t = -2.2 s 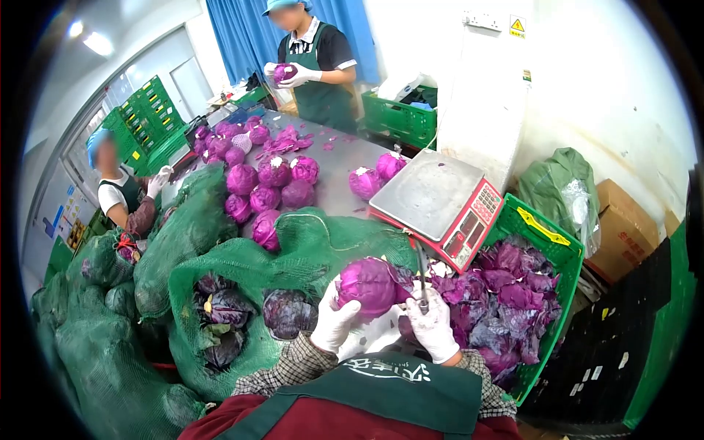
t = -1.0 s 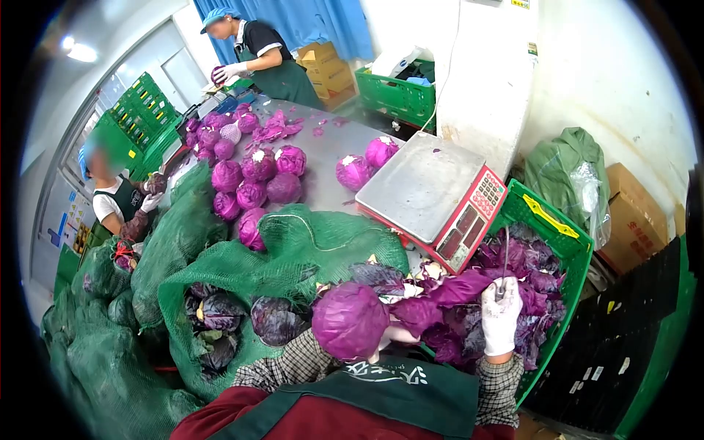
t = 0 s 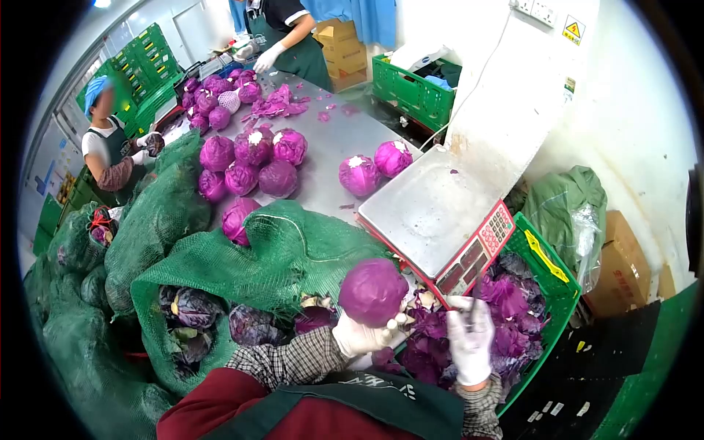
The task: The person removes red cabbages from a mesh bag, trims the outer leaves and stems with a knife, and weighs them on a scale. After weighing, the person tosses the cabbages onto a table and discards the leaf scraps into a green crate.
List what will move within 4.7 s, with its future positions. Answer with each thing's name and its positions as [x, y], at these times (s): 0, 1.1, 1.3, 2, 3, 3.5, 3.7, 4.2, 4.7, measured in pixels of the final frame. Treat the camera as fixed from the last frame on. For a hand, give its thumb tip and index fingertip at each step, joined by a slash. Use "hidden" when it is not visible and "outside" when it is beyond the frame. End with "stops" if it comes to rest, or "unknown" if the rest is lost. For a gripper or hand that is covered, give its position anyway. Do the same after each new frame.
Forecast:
bright purple peeled cabbage: [373, 291] [325, 173] [349, 132] [364, 143] [358, 144] stops
red cabbage with dark outer leaves: [256, 328] [256, 328] [256, 328] [256, 328] [256, 328] [285, 310] [283, 305] [272, 310] [279, 302]
trimming knife: [438, 297] [375, 304] [379, 302] hidden [364, 328] [356, 340] [357, 340] [283, 314] [302, 269]
left hand: [372, 287]/[407, 297] [296, 158]/[315, 155] [351, 125]/[330, 119] [353, 114]/[360, 119] [296, 361]/[271, 312] [274, 338]/[245, 284] [266, 328]/[251, 287] [264, 338]/[240, 294] [251, 322]/[242, 278]
right hand: [450, 314]/[456, 299] [384, 309]/[387, 307] [384, 311]/[385, 308] [389, 310]/[388, 306] [365, 382]/[360, 374] [354, 375]/[354, 365] [356, 375]/[355, 365] [296, 328]/[288, 313] [302, 304]/[304, 301]

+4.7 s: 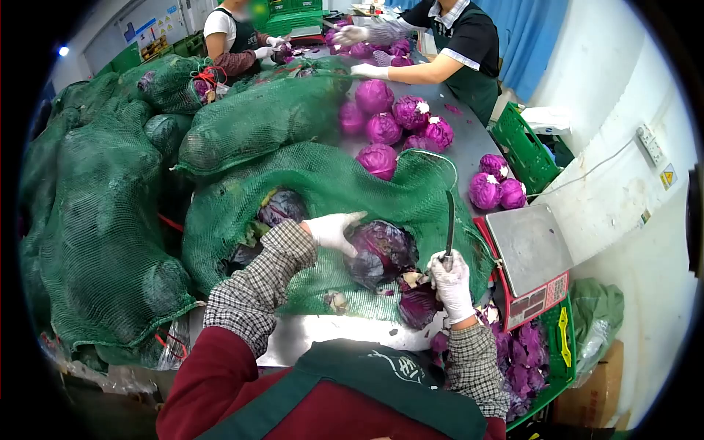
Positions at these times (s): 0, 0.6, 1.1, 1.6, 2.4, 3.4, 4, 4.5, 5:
red cabbage with dark outer leaves: [381, 253] [378, 253] [371, 248] [381, 250] [375, 259] [424, 303] [433, 292] [405, 301] [412, 300]
trimming knife: [450, 234] [396, 249] [428, 218] [448, 227] [440, 256] [427, 328] [439, 318] [437, 296] [445, 290]
left hand: [353, 256]/[363, 213] [384, 284]/[345, 235] [328, 252]/[337, 230] [331, 238]/[339, 230] [350, 239]/[356, 241] [418, 330]/[413, 272] [429, 320]/[427, 265] [393, 328]/[392, 268] [399, 331]/[396, 277]
right hand: [430, 263]/[432, 261] [401, 260]/[404, 255] [422, 243]/[426, 242] [436, 249]/[441, 249] [427, 280]/[430, 278] [425, 341]/[432, 336] [437, 326]/[444, 322] [425, 319]/[430, 310] [431, 316]/[437, 303]

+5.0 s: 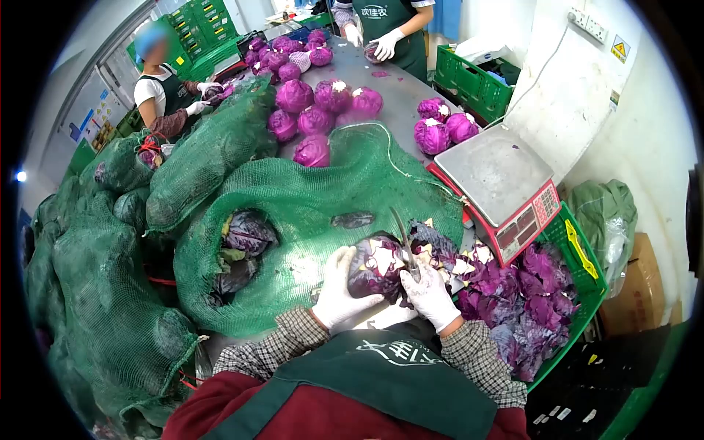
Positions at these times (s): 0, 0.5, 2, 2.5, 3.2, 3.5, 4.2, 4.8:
red cabbage with dark outer leaves: [375, 268] [393, 254] [414, 243] [409, 248] [375, 269] [368, 283] [368, 291] [359, 278]
trimming knife: [406, 246] [410, 271] [430, 249] [435, 245] [415, 248] [393, 252] [403, 240] [409, 262]
large dark cabbage leaf: hidden hidden hidden hidden [326, 276] [265, 269] stops
purple cabbage leaf: hidden hidden hidden hidden hidden hidden [395, 261] [438, 263]
left hand: [378, 303]/[353, 251] [405, 283]/[380, 224] [420, 267]/[401, 213] [406, 275]/[389, 218] [332, 297]/[334, 254] [350, 306]/[367, 240] [364, 318]/[363, 260] [369, 308]/[345, 249]
right hand: [400, 278]/[405, 263] [416, 294]/[423, 276] [433, 270]/[438, 265] [434, 264]/[437, 254] [402, 279]/[404, 274] [389, 280]/[394, 264] [406, 256]/[406, 246] [407, 283]/[419, 258]

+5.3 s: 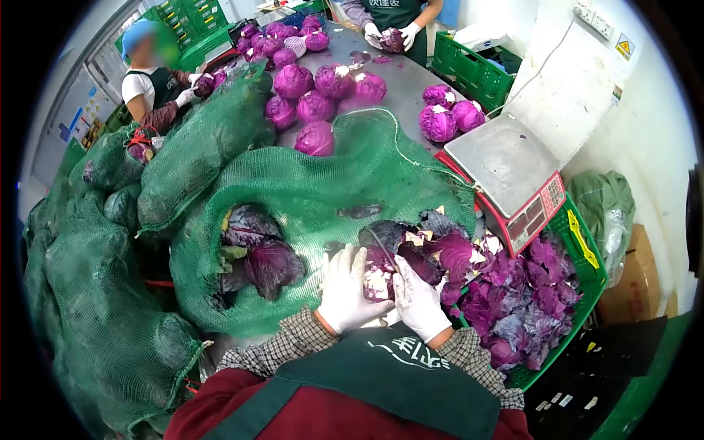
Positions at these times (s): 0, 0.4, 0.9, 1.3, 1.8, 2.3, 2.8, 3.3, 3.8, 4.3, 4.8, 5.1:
red cabbage with dark outer leaves: [373, 275] [349, 288] [338, 290] [356, 268] [350, 269] [356, 272] [354, 273] [338, 275] [358, 285] [370, 280] [360, 288] [342, 300]
trimming knife: [386, 253] [416, 242] [446, 233] [401, 248] [390, 249] [381, 263] [381, 260] [413, 252] [450, 252] [371, 259] [401, 226] [409, 232]
purple cabbage leaf: hidden [399, 262] [423, 260] [454, 251] stops
purple cabbage leaf: hidden hidden hidden hidden hidden hidden hidden [388, 258] [429, 297] hidden hidden hidden
left hand: [390, 304]/[361, 249] [353, 322]/[321, 270] [335, 326]/[305, 273] [366, 300]/[325, 246] [363, 305]/[312, 252] [363, 311]/[340, 249] [370, 308]/[335, 252] [349, 306]/[311, 258] [362, 314]/[334, 260] [376, 304]/[352, 252] [364, 318]/[343, 269] [340, 333]/[320, 285]
right hand: [398, 278]/[401, 258] [415, 268]/[419, 259] [443, 251]/[447, 245] [389, 276]/[404, 244] [401, 274]/[407, 264] [378, 294]/[391, 265] [377, 294]/[385, 267] [399, 275]/[408, 264] [444, 263]/[465, 229] [387, 286]/[393, 255] [407, 253]/[408, 241] [414, 260]/[415, 250]

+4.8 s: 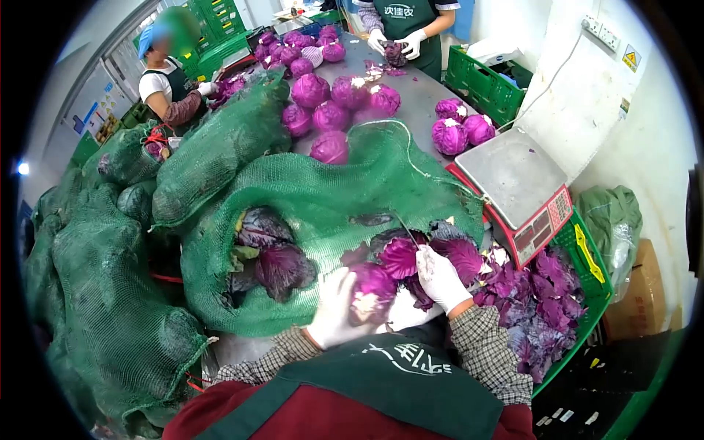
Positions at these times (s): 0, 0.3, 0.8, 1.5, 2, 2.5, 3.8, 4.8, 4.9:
red cabbage with dark outer leaves: [368, 293] [350, 304] [340, 312] [340, 310] [339, 311] [331, 312] [394, 262] [396, 275] [400, 275]
trimming knife: [410, 235] [418, 241] [421, 232] [355, 282] [375, 239] [353, 279] [547, 258] [509, 243] [514, 247]
purple cabbage leaf: hidden hidden hidden hidden [372, 281] [406, 276] hidden hidden hidden
left hand: [370, 323]/[353, 273] [346, 336]/[329, 288] [335, 342]/[312, 295] [337, 340]/[317, 293] [332, 340]/[314, 293] [321, 346]/[298, 297] [398, 286]/[369, 238] [400, 307]/[378, 249] [405, 304]/[381, 248]
right hand: [415, 261]/[417, 250] [421, 268]/[423, 259] [426, 257]/[427, 248] [363, 295]/[366, 284] [384, 262]/[389, 256] [360, 299]/[360, 283] [540, 284]/[553, 268] [507, 270]/[517, 255] [507, 272]/[520, 254]

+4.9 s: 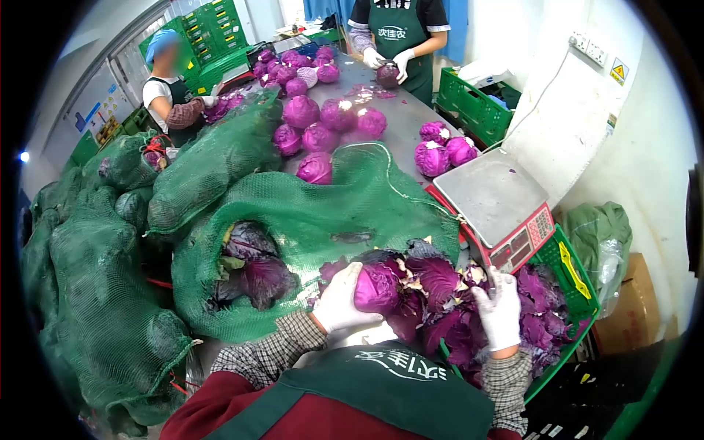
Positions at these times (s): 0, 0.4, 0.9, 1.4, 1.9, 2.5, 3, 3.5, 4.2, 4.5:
red cabbage with dark outer leaves: [374, 289] [371, 289] [378, 296] [367, 286] [367, 286] [363, 284] [359, 295] [353, 288] [375, 279] [377, 280]
trimming knife: [485, 264] [383, 268] [384, 268] [490, 258] [398, 272] [394, 264] [380, 275] [487, 261] [375, 278] [378, 277]
left hand: [378, 317]/[356, 264] [377, 320]/[359, 265] [384, 325]/[366, 271] [370, 316]/[347, 263] [370, 316]/[348, 262] [366, 311]/[349, 259] [361, 329]/[341, 267] [357, 318]/[352, 263] [381, 305]/[374, 264] [382, 306]/[366, 266]
right hand: [478, 288]/[491, 271] [390, 297]/[393, 281] [392, 297]/[397, 294] [475, 280]/[478, 276] [389, 302]/[401, 285] [406, 283]/[411, 277] [402, 295]/[402, 285] [494, 278]/[498, 272] [387, 302]/[401, 273] [393, 297]/[398, 271]

